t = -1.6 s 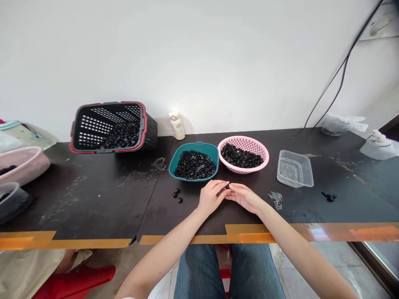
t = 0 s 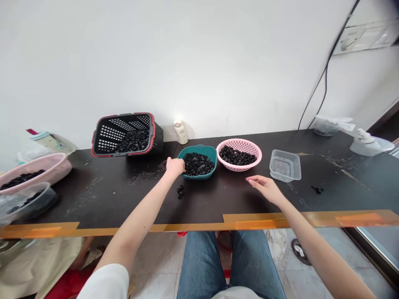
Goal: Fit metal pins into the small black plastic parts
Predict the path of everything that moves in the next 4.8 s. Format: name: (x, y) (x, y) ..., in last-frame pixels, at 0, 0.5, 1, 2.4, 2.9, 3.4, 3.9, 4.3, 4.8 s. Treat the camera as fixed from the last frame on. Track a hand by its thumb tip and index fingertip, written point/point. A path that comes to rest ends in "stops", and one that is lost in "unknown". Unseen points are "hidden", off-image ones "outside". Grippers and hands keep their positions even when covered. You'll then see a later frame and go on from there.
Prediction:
small black plastic part: hidden hidden (229, 187) (224, 183) (226, 183) (225, 179) (225, 177) (225, 179) (220, 177)
small metal pin: hidden hidden (263, 188) (226, 182) (227, 182) (228, 180) hidden hidden hidden
small black plastic cap: hidden hidden hidden hidden hidden hidden hidden (231, 158) (225, 173)
left hand: (185, 170)/(183, 171) (193, 162)/(192, 163) (233, 191)/(234, 187) (226, 185)/(226, 183) (229, 185)/(227, 184) (227, 182)/(227, 180) (224, 180)/(228, 176) (226, 181)/(228, 177) (222, 180)/(222, 176)
right hand: (250, 182)/(247, 180) (264, 188)/(264, 189) (265, 186)/(265, 188) (228, 182)/(229, 182) (228, 183)/(229, 181) (234, 161)/(233, 160) (232, 162)/(230, 164) (232, 157)/(231, 159) (228, 172)/(226, 171)

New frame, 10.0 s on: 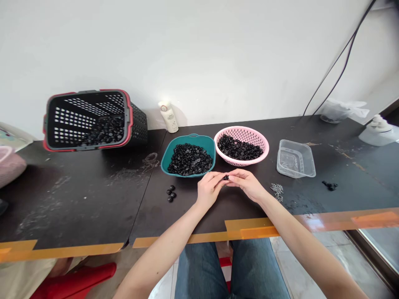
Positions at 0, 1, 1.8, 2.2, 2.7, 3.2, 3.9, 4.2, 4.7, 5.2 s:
small black plastic part: (226, 178) (227, 181) (189, 188) (169, 192) hidden hidden hidden hidden (173, 193) (173, 193)
small black plastic part: hidden hidden hidden hidden hidden hidden hidden (211, 163) (223, 181) (221, 180)
left hand: (226, 182)/(228, 175) (227, 185)/(230, 177) (199, 201)/(200, 197) (168, 196)/(167, 189) (189, 166)/(189, 165) (197, 163)/(199, 157) (193, 166)/(196, 164) (211, 168)/(213, 166) (225, 185)/(221, 181) (226, 185)/(223, 181)
right hand: (231, 178)/(229, 175) (231, 182)/(239, 179) (227, 182)/(230, 180) (262, 186)/(260, 183) (271, 202)/(271, 203) (240, 193)/(238, 190) (224, 181)/(223, 179) (225, 178)/(225, 178) (226, 178)/(224, 176) (226, 179)/(223, 180)

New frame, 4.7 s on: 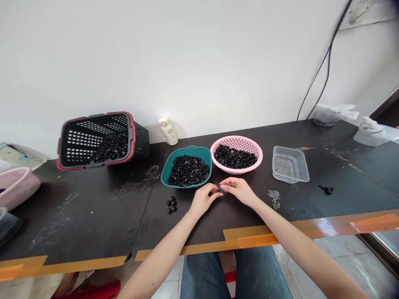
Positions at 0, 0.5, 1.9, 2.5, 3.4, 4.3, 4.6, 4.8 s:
left hand: (221, 194)/(218, 191) (223, 194)/(220, 190) (220, 192)/(220, 187) (220, 192)/(222, 189) (216, 192)/(217, 183) stops
right hand: (222, 188)/(220, 186) (222, 189)/(219, 190) (214, 161)/(220, 164) (215, 163)/(216, 163) (220, 183)/(218, 183) (220, 185)/(221, 186) stops

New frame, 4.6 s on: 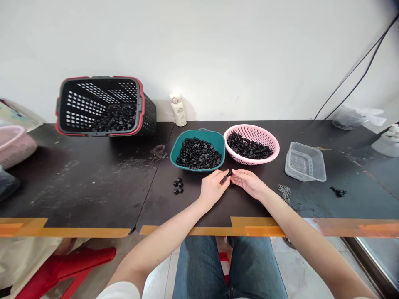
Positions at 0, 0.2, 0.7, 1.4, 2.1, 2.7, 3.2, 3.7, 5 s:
right hand: (233, 171)/(233, 173) (233, 171)/(233, 173) (233, 172)/(233, 175) (235, 173)/(231, 174) (235, 177)/(232, 174) (234, 178)/(233, 174) (235, 177)/(238, 180) (235, 177)/(235, 175) (234, 177)/(235, 178)

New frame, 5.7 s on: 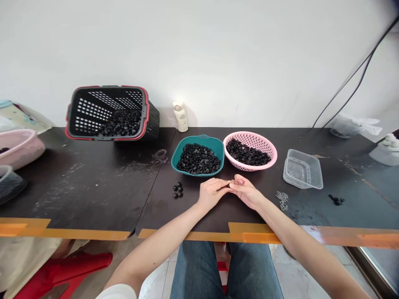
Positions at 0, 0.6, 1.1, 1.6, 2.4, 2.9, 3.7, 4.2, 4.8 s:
small black plastic part: (228, 185) (216, 193) (180, 189) hidden hidden hidden hidden hidden hidden
small metal pin: hidden hidden hidden hidden hidden (280, 189) (238, 186) (238, 187) (238, 183)
left hand: (232, 189)/(231, 184) (218, 196)/(220, 191) (178, 186)/(180, 179) (186, 167)/(185, 164) (238, 193)/(233, 203) (238, 189)/(238, 185) (240, 192)/(233, 188) (240, 191)/(233, 188) (238, 187)/(236, 184)
right hand: (232, 186)/(242, 185) (229, 190)/(230, 186) (229, 190)/(229, 188) (231, 188)/(231, 188) (283, 189)/(282, 188) (285, 190)/(283, 192) (239, 189)/(242, 186) (240, 188)/(244, 185) (242, 185)/(243, 183)

